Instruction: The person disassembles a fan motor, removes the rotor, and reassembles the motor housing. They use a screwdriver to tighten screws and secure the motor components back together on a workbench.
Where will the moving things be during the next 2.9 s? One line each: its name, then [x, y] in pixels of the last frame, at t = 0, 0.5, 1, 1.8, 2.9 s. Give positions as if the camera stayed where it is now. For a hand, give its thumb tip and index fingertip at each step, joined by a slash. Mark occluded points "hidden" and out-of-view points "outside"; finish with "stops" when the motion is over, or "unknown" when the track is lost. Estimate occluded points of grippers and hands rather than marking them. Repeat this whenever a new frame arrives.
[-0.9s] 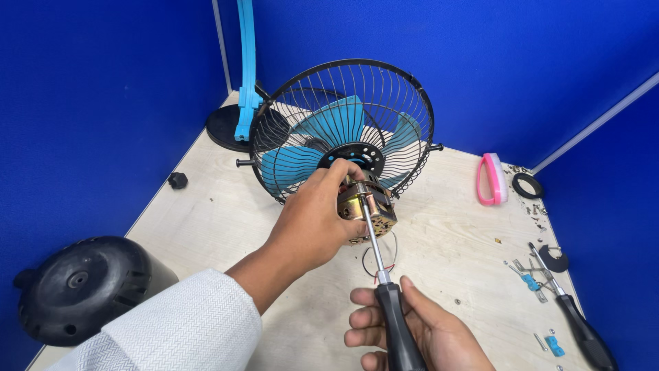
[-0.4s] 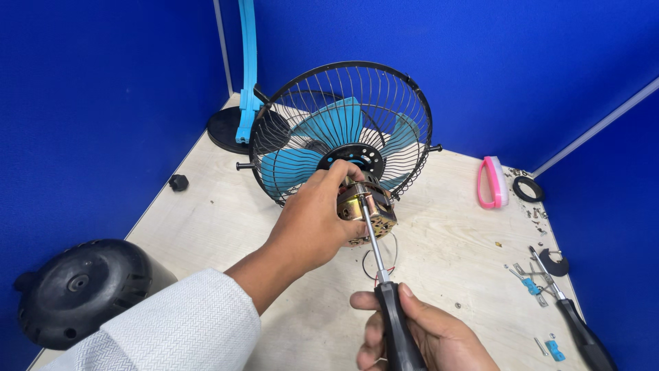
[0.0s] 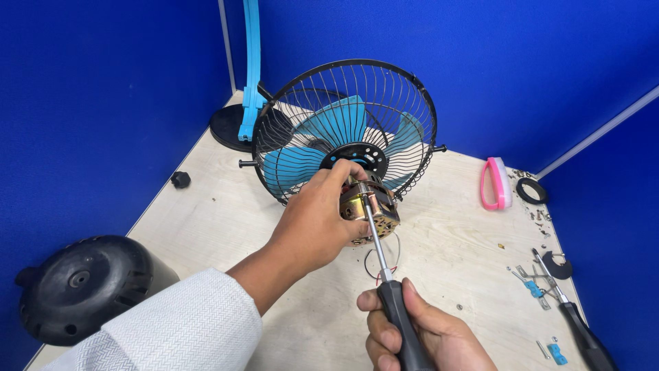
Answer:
right hand: [411, 277]/[363, 301] [393, 280]/[384, 311] [391, 287]/[382, 313] [413, 285]/[372, 299] [416, 276]/[376, 261]

